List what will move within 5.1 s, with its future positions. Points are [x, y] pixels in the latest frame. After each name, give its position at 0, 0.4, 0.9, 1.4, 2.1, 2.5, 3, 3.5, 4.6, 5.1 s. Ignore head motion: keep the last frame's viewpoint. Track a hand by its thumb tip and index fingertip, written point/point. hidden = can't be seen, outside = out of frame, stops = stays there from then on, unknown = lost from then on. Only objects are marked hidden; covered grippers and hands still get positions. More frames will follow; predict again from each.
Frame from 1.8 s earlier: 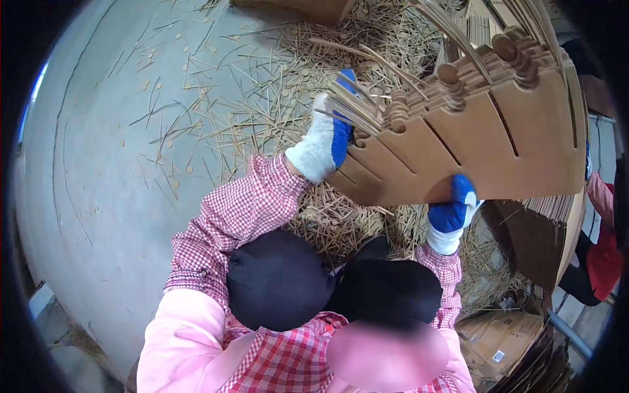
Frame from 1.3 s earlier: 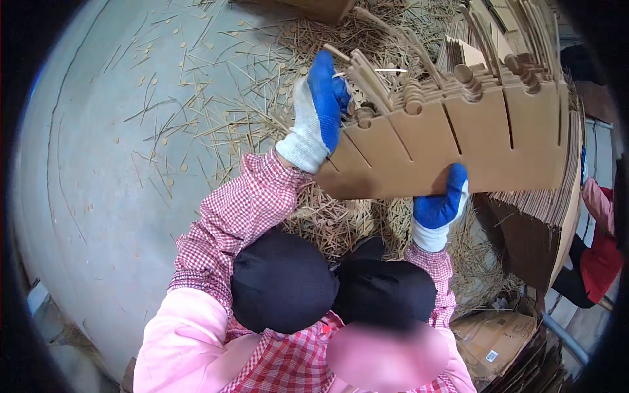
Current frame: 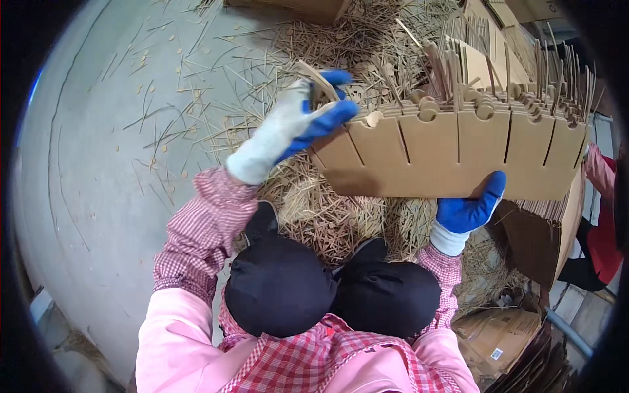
stack of slotted cardboard dividers: [452, 145] [437, 145] [470, 173] [471, 180] [470, 183] [484, 169] [485, 172] [473, 155] [467, 128] [433, 107]
left hand: [350, 94]/[348, 104] [264, 31]/[269, 59] [339, 158]/[354, 133] [326, 118]/[336, 107] [351, 144]/[362, 146] [399, 169]/[402, 145] [376, 171]/[383, 155] [404, 134]/[392, 109] [371, 38]/[388, 71] [327, 27]/[338, 58]
right hand: [493, 182]/[495, 163] [502, 186]/[497, 160] [515, 200]/[515, 178] [520, 208]/[520, 184] [524, 214]/[525, 185] [510, 200]/[508, 175] [508, 198]/[509, 175] [493, 187]/[495, 165] [441, 178]/[456, 164] [403, 155]/[408, 136]

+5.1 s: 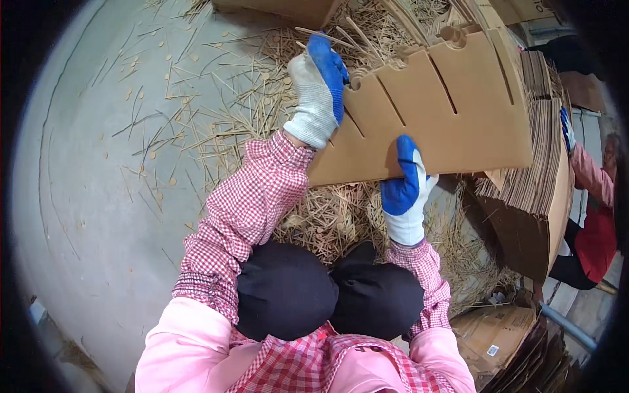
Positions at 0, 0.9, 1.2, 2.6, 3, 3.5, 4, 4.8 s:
stack of slotted cardboard dividers: [423, 113] [437, 126] [445, 130] [419, 143] [415, 131] [408, 138] [400, 127] [384, 128]
left hand: [318, 30]/[328, 63] [379, 84]/[379, 67] [385, 103]/[382, 96] [402, 102]/[398, 89] [384, 47]/[386, 50] [459, 76]/[442, 41] outside outside/[402, 13]
right hand: [391, 160]/[397, 142] [423, 171]/[428, 156] [428, 173]/[441, 156] [414, 182]/[418, 162] [404, 178]/[405, 168] [400, 181]/[405, 174] [392, 173]/[391, 165] [383, 166]/[384, 156]

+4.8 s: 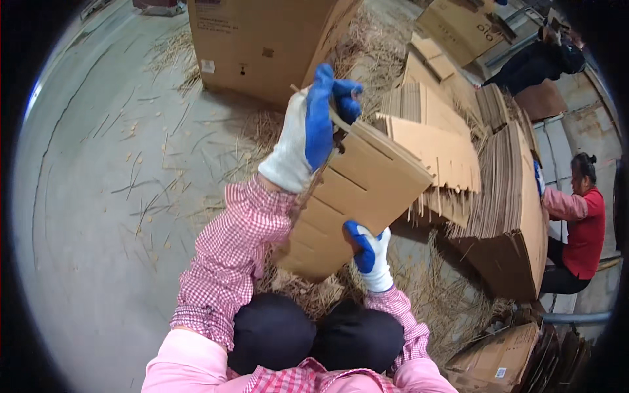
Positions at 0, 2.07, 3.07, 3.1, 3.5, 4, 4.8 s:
stack of slotted cardboard dividers: [346, 196] [251, 202] [269, 220] [269, 220] [271, 216] [250, 207] [252, 202]
left hand: [325, 70]/[351, 98] [248, 209]/[254, 200] [253, 225]/[264, 194] [253, 225]/[264, 195] [251, 219]/[262, 188] [237, 216]/[240, 184] [243, 218]/[252, 184]
right hand: [352, 229]/[351, 220] [277, 251]/[287, 211] [311, 229]/[318, 199] [318, 225]/[324, 198] [358, 226]/[346, 213] [321, 209]/[323, 199] [276, 194]/[269, 189]

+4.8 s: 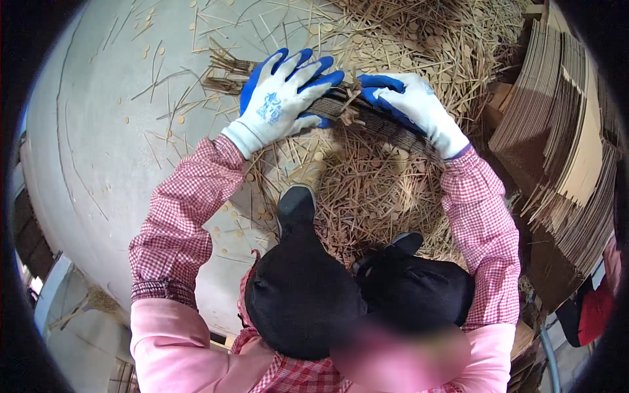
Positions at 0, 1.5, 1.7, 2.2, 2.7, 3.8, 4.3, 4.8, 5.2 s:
stack of slotted cardboard dividers: [332, 100] [328, 114] [331, 104] [337, 98] [342, 90] [340, 85] [336, 91] stops
left hand: [316, 120]/[336, 74] [310, 132]/[326, 99] [314, 119]/[330, 89] [317, 113]/[335, 76] [322, 103]/[343, 61] [324, 100]/[340, 67] [318, 108]/[334, 79] stops
right hand: [373, 96]/[361, 82] [407, 57]/[390, 52] [388, 49]/[386, 52] [414, 40]/[401, 34] [388, 77]/[377, 61] [378, 97]/[374, 73] [363, 102]/[353, 92] [347, 97]/[351, 89] [358, 91]/[356, 87]

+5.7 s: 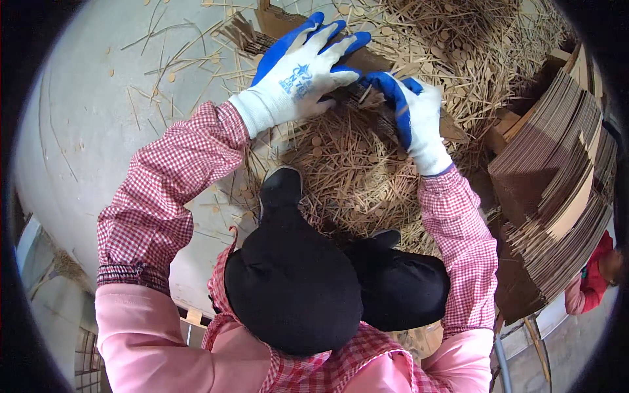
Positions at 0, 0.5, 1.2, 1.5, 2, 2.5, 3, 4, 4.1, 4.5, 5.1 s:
stack of slotted cardboard dividers: [354, 84] [348, 91] [350, 90] [360, 84] [352, 80] [365, 91] [361, 91] [343, 90] [343, 90] [333, 97] [336, 101]
left hand: [328, 98]/[357, 75] [319, 103]/[352, 83] [326, 103]/[351, 80] [333, 88]/[356, 67] [333, 92]/[357, 71] [336, 97]/[361, 75] [341, 97]/[375, 68] [349, 104]/[367, 94] [346, 104]/[371, 92] [361, 94]/[366, 83] [367, 107]/[380, 100]
right hand: [379, 77]/[377, 84] [378, 93]/[370, 85] [444, 2]/[414, 2] [419, 93]/[422, 71] [360, 105]/[360, 98] [403, 78]/[459, 39] [362, 110]/[393, 52] outside outside [266, 50]/[245, 39] [276, 52]/[263, 42]

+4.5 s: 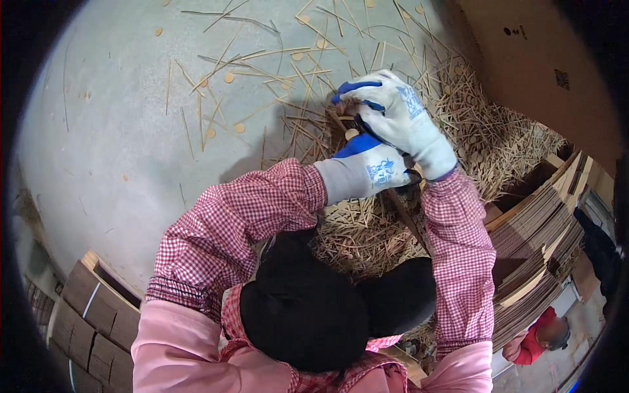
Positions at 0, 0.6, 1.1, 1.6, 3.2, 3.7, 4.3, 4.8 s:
stack of slotted cardboard dividers: [391, 177] [380, 171] [370, 154] [380, 164] [359, 145] [392, 171] [387, 181] [397, 174]
left hand: [406, 177]/[410, 167] [393, 177]/[404, 173] [374, 170]/[386, 154] [376, 173]/[389, 157] [373, 123]/[387, 127] [392, 172]/[407, 165] [388, 169]/[394, 171] [391, 172]/[414, 166]
right hand: [357, 112]/[342, 90] [358, 114]/[352, 99] [346, 113]/[338, 100] [348, 100]/[347, 107] [422, 71]/[416, 73] [373, 106]/[370, 81] [350, 111]/[345, 103] [392, 116]/[388, 73]

